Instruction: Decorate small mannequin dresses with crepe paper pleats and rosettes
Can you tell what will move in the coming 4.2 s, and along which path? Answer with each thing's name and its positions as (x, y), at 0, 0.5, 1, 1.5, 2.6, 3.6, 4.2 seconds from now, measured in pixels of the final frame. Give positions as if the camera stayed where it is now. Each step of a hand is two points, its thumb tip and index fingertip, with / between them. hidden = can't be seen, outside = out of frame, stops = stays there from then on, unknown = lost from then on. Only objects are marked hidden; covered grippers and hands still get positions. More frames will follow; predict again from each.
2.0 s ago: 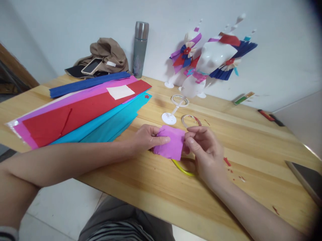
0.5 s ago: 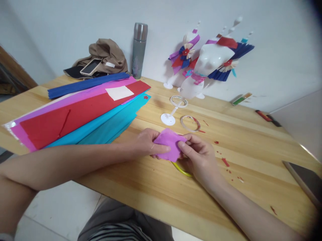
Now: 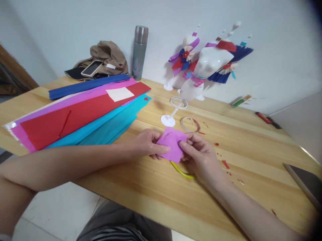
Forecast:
left hand: (171, 151)/(167, 151) (171, 149)/(167, 150) (167, 146)/(164, 149) (166, 140)/(165, 146) (168, 140)/(166, 145) (174, 139)/(165, 143) (175, 145)/(167, 146)
right hand: (180, 141)/(179, 143) (175, 142)/(179, 146) (174, 143)/(178, 149) (175, 141)/(179, 147) (176, 140)/(180, 144) (173, 148)/(172, 151) (172, 148)/(175, 151)

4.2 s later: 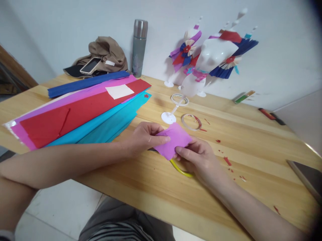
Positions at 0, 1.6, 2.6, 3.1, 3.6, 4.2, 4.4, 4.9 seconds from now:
purple crepe paper piece: (174, 140) (170, 134) (175, 133) (177, 135) (175, 135) (174, 141) (174, 142) (178, 134)
left hand: (175, 142)/(168, 143) (170, 134)/(167, 137) (175, 146)/(170, 138) (172, 145)/(166, 143) unknown
right hand: (173, 146)/(176, 148) (171, 146)/(177, 130) (180, 142)/(179, 143) (183, 146)/(177, 143) (181, 143)/(177, 139) (179, 144)/(175, 143) (176, 143)/(176, 145) (179, 137)/(184, 147)

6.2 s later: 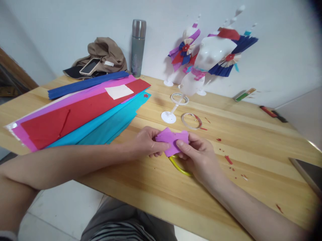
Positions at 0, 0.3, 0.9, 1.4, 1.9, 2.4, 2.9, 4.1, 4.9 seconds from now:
purple crepe paper piece: (172, 141) (175, 145) (174, 144) (175, 143) (173, 142) (173, 139) (170, 134) (157, 111) (162, 117)
scissors with yellow and red handles: (179, 164) (179, 164) (179, 164) (179, 164) (179, 164) (179, 164) (179, 164) hidden (182, 146)
left hand: (172, 148)/(165, 151) (172, 150)/(163, 152) (174, 145)/(167, 150) (173, 146)/(166, 150) (172, 141)/(164, 148) (168, 136)/(161, 144) (165, 133)/(168, 135) (152, 113)/(153, 112) (161, 117)/(162, 121)
right hand: (174, 140)/(175, 143) (172, 143)/(175, 143) (171, 141)/(175, 142) (173, 140)/(175, 141) (170, 142)/(172, 143) (167, 144)/(172, 142) unknown

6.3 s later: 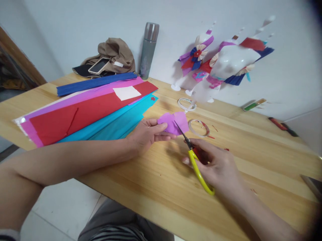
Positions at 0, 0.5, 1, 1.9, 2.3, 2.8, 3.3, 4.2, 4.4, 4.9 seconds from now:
purple crepe paper piece: (172, 123) (172, 123) (173, 125) (176, 132) (175, 132) (174, 131) (174, 130) (176, 136) (172, 129) (159, 111)
scissors with yellow and red handles: (195, 155) (195, 155) (196, 157) (195, 158) (194, 157) (195, 157) (196, 158) (197, 157) (199, 152) (179, 170)
small purple crepe paper offcut: hidden hidden hidden hidden (188, 129) (178, 138) stops
left hand: (172, 123)/(172, 127) (170, 123)/(171, 126) (175, 124)/(174, 129) (179, 132)/(177, 136) (179, 132)/(177, 136) (177, 130)/(176, 135) (179, 130)/(177, 135) (181, 137)/(179, 142) (173, 127)/(172, 132) (159, 110)/(160, 113)
right hand: (181, 154)/(182, 144) (181, 152)/(182, 145) (179, 156)/(185, 152) (180, 152)/(186, 150) (179, 150)/(185, 149) (180, 152)/(186, 150) (181, 152)/(188, 153) (182, 150)/(188, 150) (185, 149)/(187, 144) (174, 165)/(170, 149)

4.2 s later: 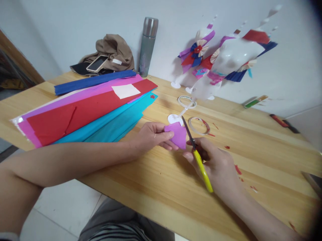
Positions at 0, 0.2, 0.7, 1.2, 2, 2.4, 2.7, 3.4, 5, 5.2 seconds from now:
purple crepe paper piece: (176, 135) (172, 128) (159, 110) (165, 114) (184, 145) (183, 153) (187, 151) (187, 150) (182, 154) (181, 154)
scissors with yellow and red handles: (198, 155) (200, 151) (179, 168) (175, 170) stops
left hand: (181, 135)/(179, 140) (173, 125)/(172, 130) (159, 108)/(160, 111) (168, 112)/(165, 118) (185, 150)/(180, 154) (188, 155)/(179, 158) (190, 158)/(189, 149) (186, 157)/(172, 156) (190, 150)/(179, 153) (187, 155)/(170, 157)
right hand: (183, 148)/(188, 148) (185, 147)/(187, 143) (174, 164)/(170, 148) (180, 157)/(170, 151) (181, 155)/(177, 142) (180, 153)/(190, 156) (185, 149)/(191, 154) (190, 144)/(194, 152) (187, 146)/(189, 152) (189, 146)/(188, 152)

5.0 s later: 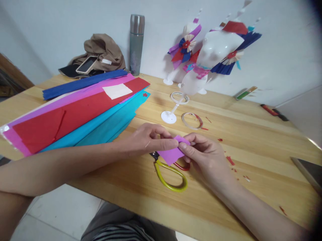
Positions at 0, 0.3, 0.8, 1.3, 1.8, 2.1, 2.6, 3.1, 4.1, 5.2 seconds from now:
purple crepe paper piece: (174, 151) (173, 151) (163, 124) (160, 121) (174, 142) (171, 137) (171, 137) (172, 134) (175, 134) (173, 136)
scissors with yellow and red handles: (167, 167) (167, 167) (167, 167) (171, 163) stops
left hand: (180, 146)/(171, 150) (178, 151)/(162, 154) (165, 124)/(155, 131) (160, 120)/(156, 126) (175, 142)/(161, 149) (172, 138)/(165, 146) (173, 138)/(166, 146) (172, 138)/(169, 145) (179, 143)/(178, 140) (178, 139)/(176, 140)
right hand: (177, 142)/(181, 148) (178, 143)/(179, 148) (170, 164)/(160, 147) (182, 163)/(170, 160) (168, 144)/(173, 144) (180, 140)/(185, 139) (177, 145)/(165, 144) (175, 144)/(170, 149) (173, 138)/(175, 147) (171, 143)/(172, 142)

